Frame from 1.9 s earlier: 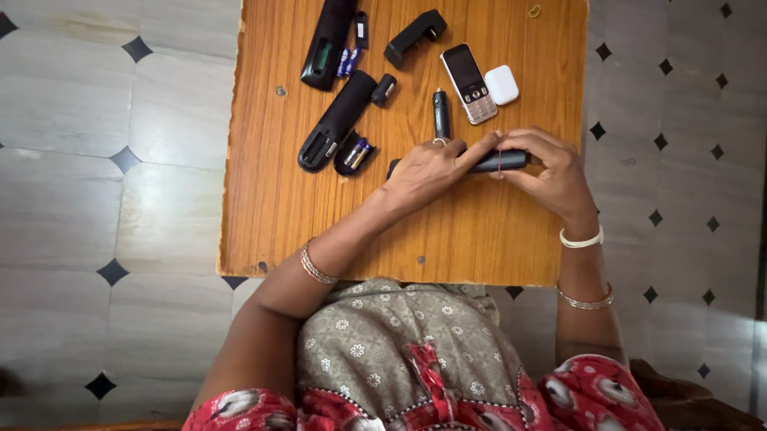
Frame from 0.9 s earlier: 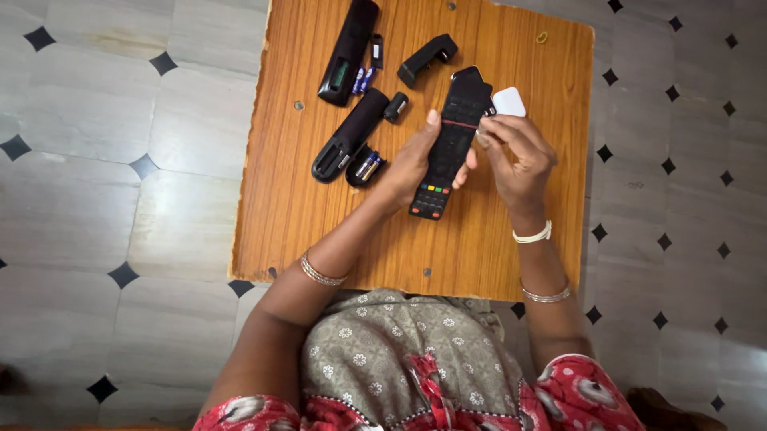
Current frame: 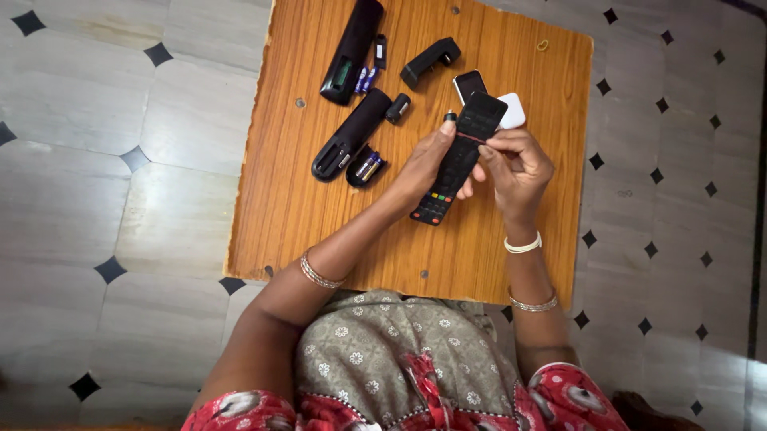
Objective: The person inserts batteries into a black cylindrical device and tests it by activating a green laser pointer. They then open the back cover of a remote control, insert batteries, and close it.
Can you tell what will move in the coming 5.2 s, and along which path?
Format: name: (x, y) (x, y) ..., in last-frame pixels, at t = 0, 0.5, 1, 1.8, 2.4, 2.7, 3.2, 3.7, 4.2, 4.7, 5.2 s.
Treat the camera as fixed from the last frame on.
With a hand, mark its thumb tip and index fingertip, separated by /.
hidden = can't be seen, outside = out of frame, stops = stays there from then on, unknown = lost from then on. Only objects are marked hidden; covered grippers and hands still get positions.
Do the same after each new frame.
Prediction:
black remote with coloured buttons: (459, 159) (460, 167) (471, 167) (466, 162) (468, 171) (471, 175) (464, 180) (456, 154) (436, 140) (444, 142) (435, 140)
yellow rubber band: (543, 46) (543, 46) (543, 46) (543, 46) (543, 46) (543, 46) (543, 46) (543, 46) (507, 101) (477, 149) (486, 152)
red rubber band: (470, 138) (473, 149) (492, 159) (494, 155) (499, 162) (498, 158) (489, 159) (471, 124) (438, 119) (445, 123) (436, 121)
left hand: (444, 122)/(476, 144) (449, 128)/(472, 157) (491, 184)/(496, 138) (477, 188)/(481, 137) (487, 192)/(489, 148) (482, 167)/(489, 160) (475, 162)/(487, 160) (460, 137)/(471, 118) (461, 141)/(457, 131) (476, 151)/(466, 127) (464, 144)/(454, 128)
right hand: (484, 145)/(491, 143) (500, 150)/(513, 123) (522, 161)/(535, 129) (493, 173)/(516, 130) (506, 175)/(515, 133) (534, 147)/(515, 122) (521, 145)/(507, 125) (570, 50)/(565, 45) (550, 42)/(547, 43) (474, 141)/(473, 144) (526, 154)/(522, 168)

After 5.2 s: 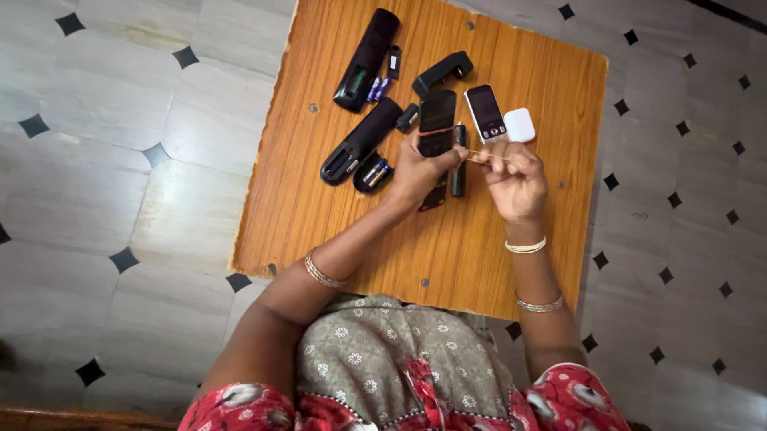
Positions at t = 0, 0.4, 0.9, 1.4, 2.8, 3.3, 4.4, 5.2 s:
black remote with coloured buttons: (435, 150) (446, 156) (449, 166) (459, 175) (463, 164) (465, 158) (467, 174) (464, 180)
yellow rubber band: (482, 156) (497, 150) (502, 171) (515, 155) (501, 140) (507, 145) (488, 165) (487, 166)
red rubber band: (436, 132) (449, 139) (451, 139) (474, 159) (470, 148) (471, 145) (481, 168) (485, 175)
left hand: (463, 154)/(453, 139) (469, 162)/(461, 150) (476, 167)/(469, 154) (485, 181)/(470, 161) (482, 166)/(482, 146) (485, 163)/(479, 141) (489, 182)/(488, 165) (486, 193)/(480, 174)
right hand: (519, 164)/(516, 177) (505, 155)/(518, 122) (530, 159)/(550, 116) (504, 169)/(511, 130) (591, 168)/(565, 184) (580, 162)/(585, 143) (492, 170)/(497, 157) (492, 173)/(490, 157)

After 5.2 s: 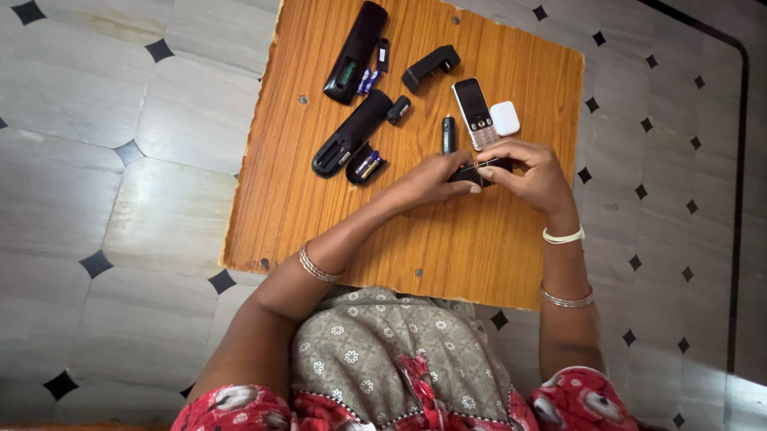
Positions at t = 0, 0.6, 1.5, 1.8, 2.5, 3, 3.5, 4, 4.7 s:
yellow rubber band: (484, 164) (493, 170) (479, 151) (474, 141) (471, 139) (474, 137) (471, 133) (471, 136) (508, 181)
red rubber band: (478, 174) (481, 173) (473, 164) (468, 149) (466, 149) (469, 147) (467, 148) (467, 150) (492, 177)
left hand: (479, 191)/(473, 173) (480, 197)/(470, 180) (479, 182)/(490, 126) (470, 157)/(466, 142) (451, 131)/(468, 147) (449, 135)/(469, 149) (446, 126)/(466, 150) (452, 128)/(466, 144) (457, 176)/(474, 137)
right hand: (486, 172)/(484, 156) (480, 183)/(483, 167) (485, 157)/(497, 126) (483, 161)/(484, 154) (481, 157)/(488, 150) (487, 157)/(494, 150) (474, 161)/(483, 153) (483, 157)/(493, 142) (495, 199)/(526, 172)

